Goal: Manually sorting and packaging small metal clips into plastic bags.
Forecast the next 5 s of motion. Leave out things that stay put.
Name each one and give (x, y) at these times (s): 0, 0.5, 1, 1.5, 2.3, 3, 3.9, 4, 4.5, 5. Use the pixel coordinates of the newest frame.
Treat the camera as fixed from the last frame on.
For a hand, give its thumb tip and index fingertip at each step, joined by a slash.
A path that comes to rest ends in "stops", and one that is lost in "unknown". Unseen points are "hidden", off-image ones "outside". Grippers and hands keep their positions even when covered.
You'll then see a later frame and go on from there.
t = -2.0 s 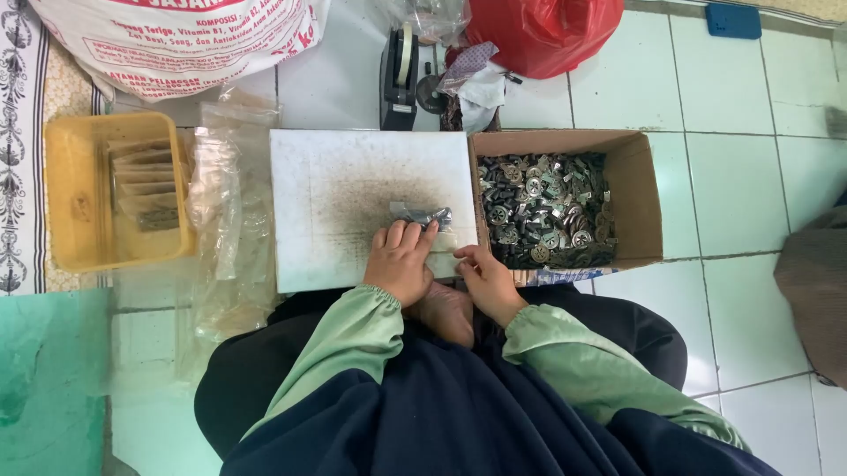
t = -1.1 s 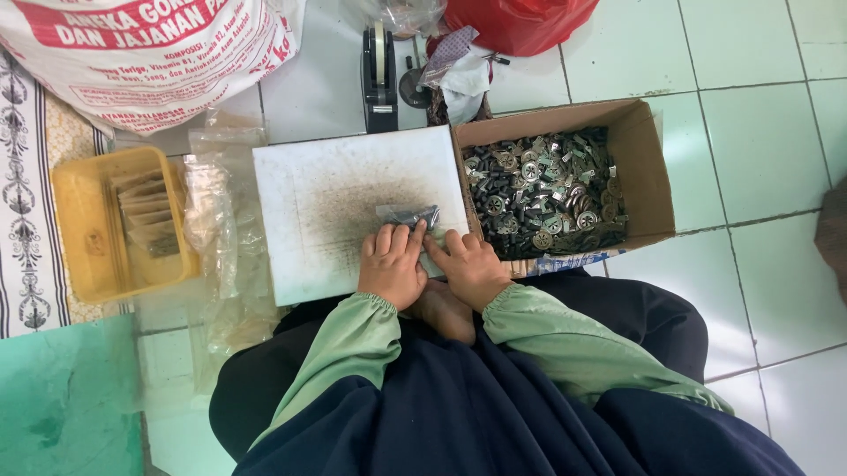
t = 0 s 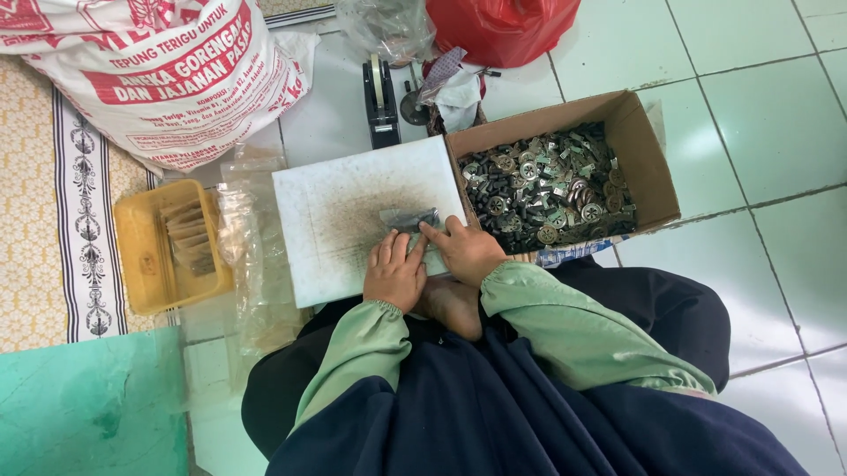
small plastic packet of metal clips: (410, 222) (408, 221) (408, 222) (408, 221) (410, 224) (414, 244) (191, 284) (175, 272) (217, 255) (218, 258)
left hand: (424, 264)/(427, 235) (423, 264)/(421, 235) (422, 263)/(420, 233) (420, 264)/(416, 235) (407, 263)/(407, 243) (405, 260)/(404, 257) (144, 300)/(151, 292) (125, 288)/(127, 278) (173, 258)/(177, 256) (217, 293)/(215, 275)
right hand: (445, 244)/(424, 223) (447, 242)/(426, 220) (449, 253)/(426, 232) (446, 252)/(431, 229) (442, 252)/(437, 237) (434, 254)/(430, 247) (198, 271)/(190, 271) (183, 256)/(170, 248) (216, 243)/(218, 243) (193, 276)/(202, 275)

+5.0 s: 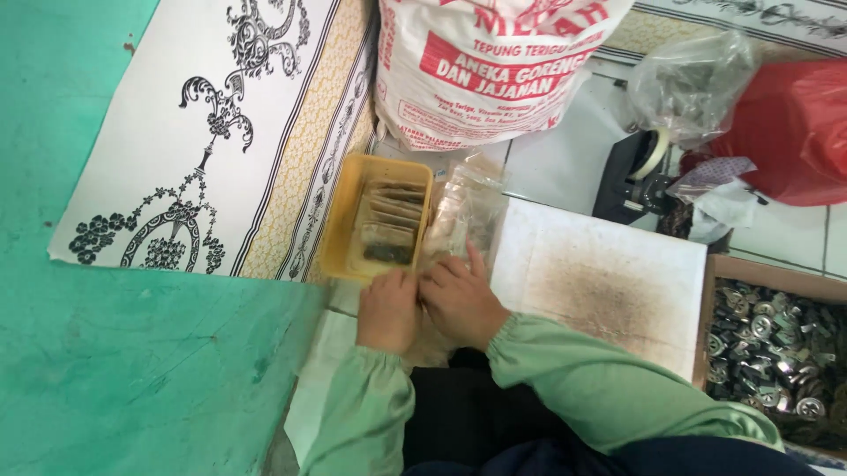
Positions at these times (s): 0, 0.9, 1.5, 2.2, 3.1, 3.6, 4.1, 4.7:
empty clear plastic bag: hidden (459, 266) (453, 285) (447, 305) (455, 326) (499, 388) outside (600, 427)
left hand: (411, 304)/(412, 282) (456, 307)/(430, 286) (437, 316)/(429, 308) (418, 313)/(409, 304) (438, 311)/(441, 306) (472, 367)/(472, 368) (577, 434)/(583, 425) (515, 419)/(515, 412)
right hand: (419, 290)/(426, 292) (635, 469)/(635, 457) (554, 428)/(551, 415) (461, 343)/(465, 341) (515, 430)/(517, 426) outside/(564, 461) outside/(687, 453) (715, 414)/(703, 418)

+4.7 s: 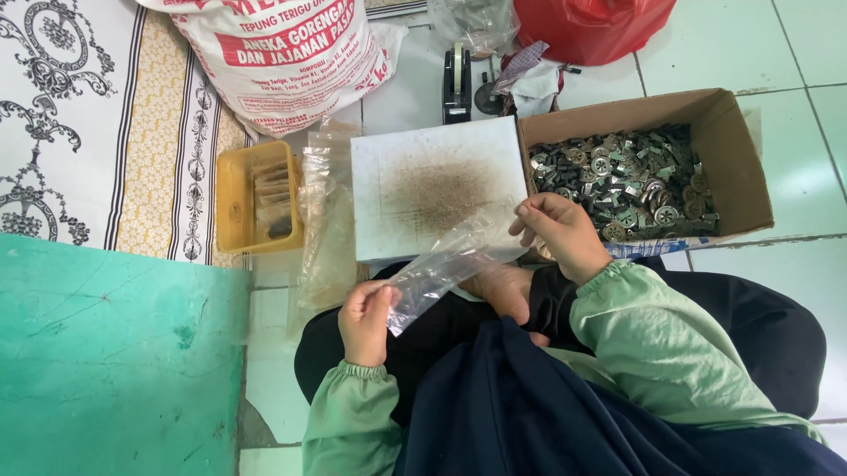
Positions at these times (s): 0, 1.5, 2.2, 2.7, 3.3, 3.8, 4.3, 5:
empty clear plastic bag: (450, 264) (411, 290) (325, 225) (326, 228) (314, 243) stops
left hand: (387, 289)/(388, 285) (385, 281)/(394, 280) (312, 265)/(290, 243) (318, 262)/(300, 246) (487, 306)/(488, 271) (583, 273)/(589, 254) (591, 295)/(582, 283) (599, 261)/(588, 257)
right hand: (522, 209)/(518, 217) (417, 287)/(405, 258) (341, 203)/(355, 173) (323, 248)/(331, 231) (486, 290)/(488, 286) (613, 252)/(610, 239) (610, 265)/(605, 274) (636, 241)/(620, 230)

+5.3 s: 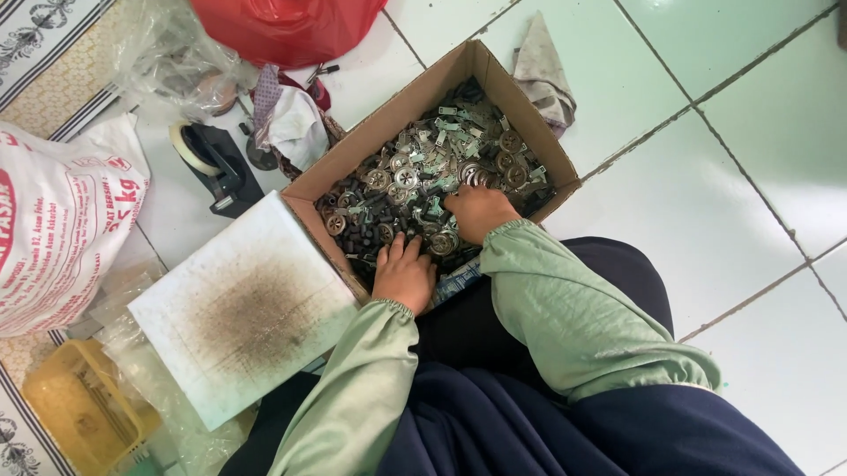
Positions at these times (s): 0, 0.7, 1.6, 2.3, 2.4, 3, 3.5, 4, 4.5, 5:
round silver metal clip: hidden hidden (385, 243) (264, 286) (263, 284) (255, 284) (271, 285) stops
round silver metal clip: hidden hidden hidden hidden hidden hidden hidden hidden (360, 270) (276, 310)
left hand: (433, 266)/(426, 263) (422, 258)/(422, 245) (384, 252)/(379, 244) (265, 305)/(251, 290) (269, 305)/(256, 290) (281, 299)/(266, 281) (383, 252)/(382, 250) (386, 256)/(386, 256) (349, 308)/(337, 282) (302, 335)/(284, 311)
right hand: (466, 216)/(454, 205) (449, 215)/(439, 209) (397, 243)/(386, 228) (269, 284)/(256, 277) (265, 283)/(251, 277) (268, 284)/(253, 280) (407, 212)/(402, 206) (389, 227)/(394, 216) (365, 266)/(366, 256) (289, 307)/(286, 299)

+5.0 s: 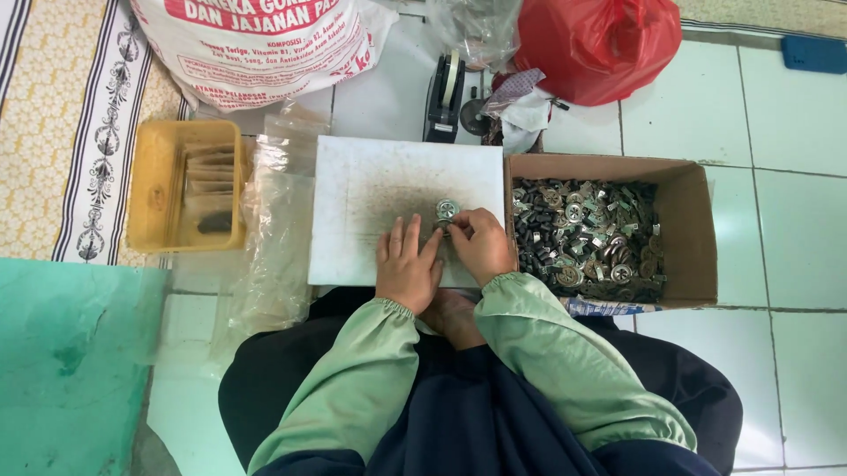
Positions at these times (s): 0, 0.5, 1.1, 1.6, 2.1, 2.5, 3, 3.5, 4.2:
round silver metal clip: hidden hidden hidden hidden (584, 255) (567, 258) (452, 241) stops
left hand: (440, 261)/(439, 231) (443, 260)/(446, 227) (571, 277)/(576, 267) (577, 286)/(573, 276) (567, 271)/(566, 251) (561, 281)/(569, 254) (441, 265)/(446, 241) (445, 264)/(451, 240) (566, 280)/(565, 264)
right hand: (455, 232)/(457, 224) (456, 234)/(458, 223) (610, 255)/(601, 251) (599, 263)/(590, 262) (600, 259)/(592, 250) (570, 262)/(566, 254) (462, 247)/(460, 234) (461, 244)/(463, 233) (594, 257)/(588, 245)

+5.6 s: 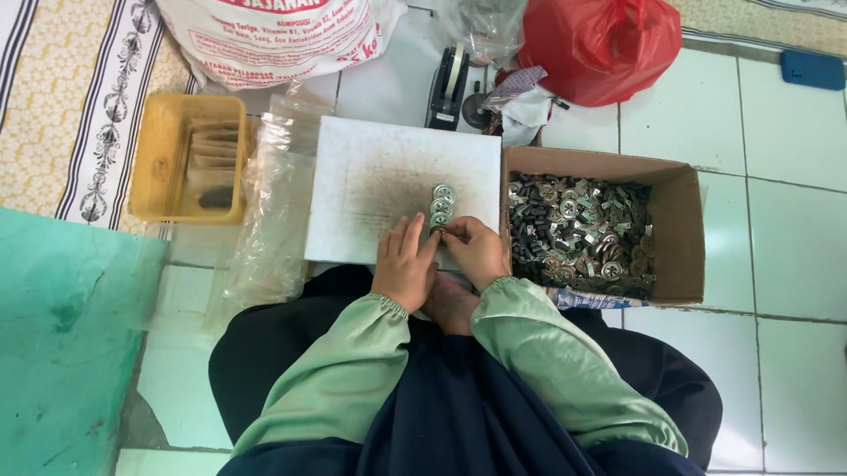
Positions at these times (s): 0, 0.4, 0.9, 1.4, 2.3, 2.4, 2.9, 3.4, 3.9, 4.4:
round brownish metal clip: hidden hidden hidden hidden (506, 257) (476, 258) (444, 248) stops
left hand: (435, 262)/(438, 232) (436, 259)/(438, 229) (491, 270)/(499, 248) (537, 273)/(543, 261) (499, 289)/(510, 260) (468, 288)/(478, 260) (436, 278)/(444, 254) (488, 287)/(491, 269) (567, 281)/(567, 270) (563, 287)/(560, 277)
right hand: (446, 238)/(447, 230) (447, 233)/(448, 219) (537, 249)/(537, 237) (555, 261)/(556, 247) (516, 261)/(519, 254) (489, 261)/(489, 253) (454, 252)/(459, 244) (498, 265)/(492, 255) (588, 273)/(583, 269) (586, 271)/(577, 268)

